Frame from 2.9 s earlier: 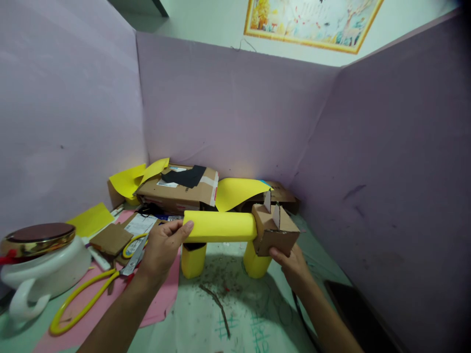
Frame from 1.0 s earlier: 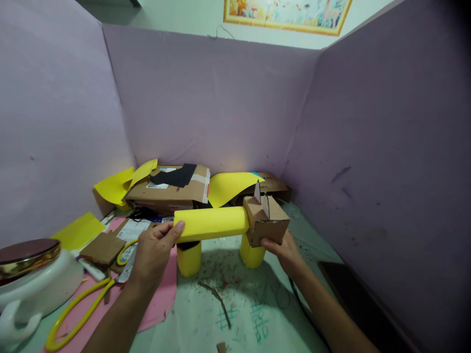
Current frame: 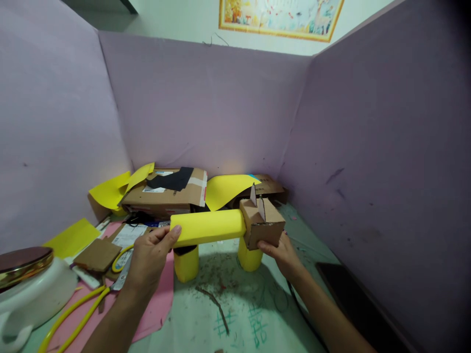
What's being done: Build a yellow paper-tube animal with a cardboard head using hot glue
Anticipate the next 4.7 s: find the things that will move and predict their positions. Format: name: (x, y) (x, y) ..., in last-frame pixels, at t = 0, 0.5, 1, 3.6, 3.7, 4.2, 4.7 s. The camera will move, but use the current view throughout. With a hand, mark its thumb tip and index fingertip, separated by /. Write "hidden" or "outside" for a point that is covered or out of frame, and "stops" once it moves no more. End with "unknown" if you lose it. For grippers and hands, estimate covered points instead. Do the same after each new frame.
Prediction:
long yellow paper tube: (208, 227) (207, 226) (207, 227) (248, 269) (244, 265) (227, 267) (234, 270)
cardboard animal head on yellow tube: (260, 228) (261, 227) (259, 226) (249, 203) stops
floral hot glue gun: hidden hidden (285, 234) (285, 234) (285, 234) (285, 234) (276, 228)
left hand: (184, 227)/(183, 232) (184, 228)/(180, 230) (186, 228)/(181, 231) (260, 292)/(229, 238) (265, 284)/(238, 244) (251, 285)/(225, 251) (244, 286)/(227, 248)
right hand: (257, 241)/(256, 222) (258, 240)/(257, 222) (258, 238)/(257, 219) (238, 298)/(240, 249) (239, 300)/(235, 256) (292, 235)/(299, 249) (276, 234)/(273, 239)

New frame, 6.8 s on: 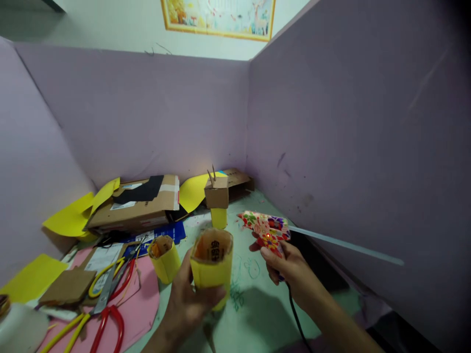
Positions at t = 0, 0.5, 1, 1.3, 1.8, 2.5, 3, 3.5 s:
long yellow paper tube: (212, 267) (221, 266) (205, 267) (210, 270) (213, 272) (230, 257) (238, 260) (225, 255)
floral hot glue gun: (266, 229) (283, 247) (278, 227) (270, 234) (267, 238) (266, 218) (275, 215) (271, 212)
left hand: (226, 284)/(210, 252) (226, 286)/(216, 249) (208, 264)/(206, 256) (210, 259)/(205, 248) (204, 256)/(208, 252) (204, 258)/(220, 265) (214, 261)/(212, 263) (203, 261)/(201, 249)
right hand: (259, 247)/(254, 247) (281, 273)/(272, 265) (269, 251)/(264, 245) (261, 252)/(256, 248) (260, 255)/(256, 251) (251, 249)/(253, 233) (265, 246)/(266, 234) (259, 238)/(256, 224)

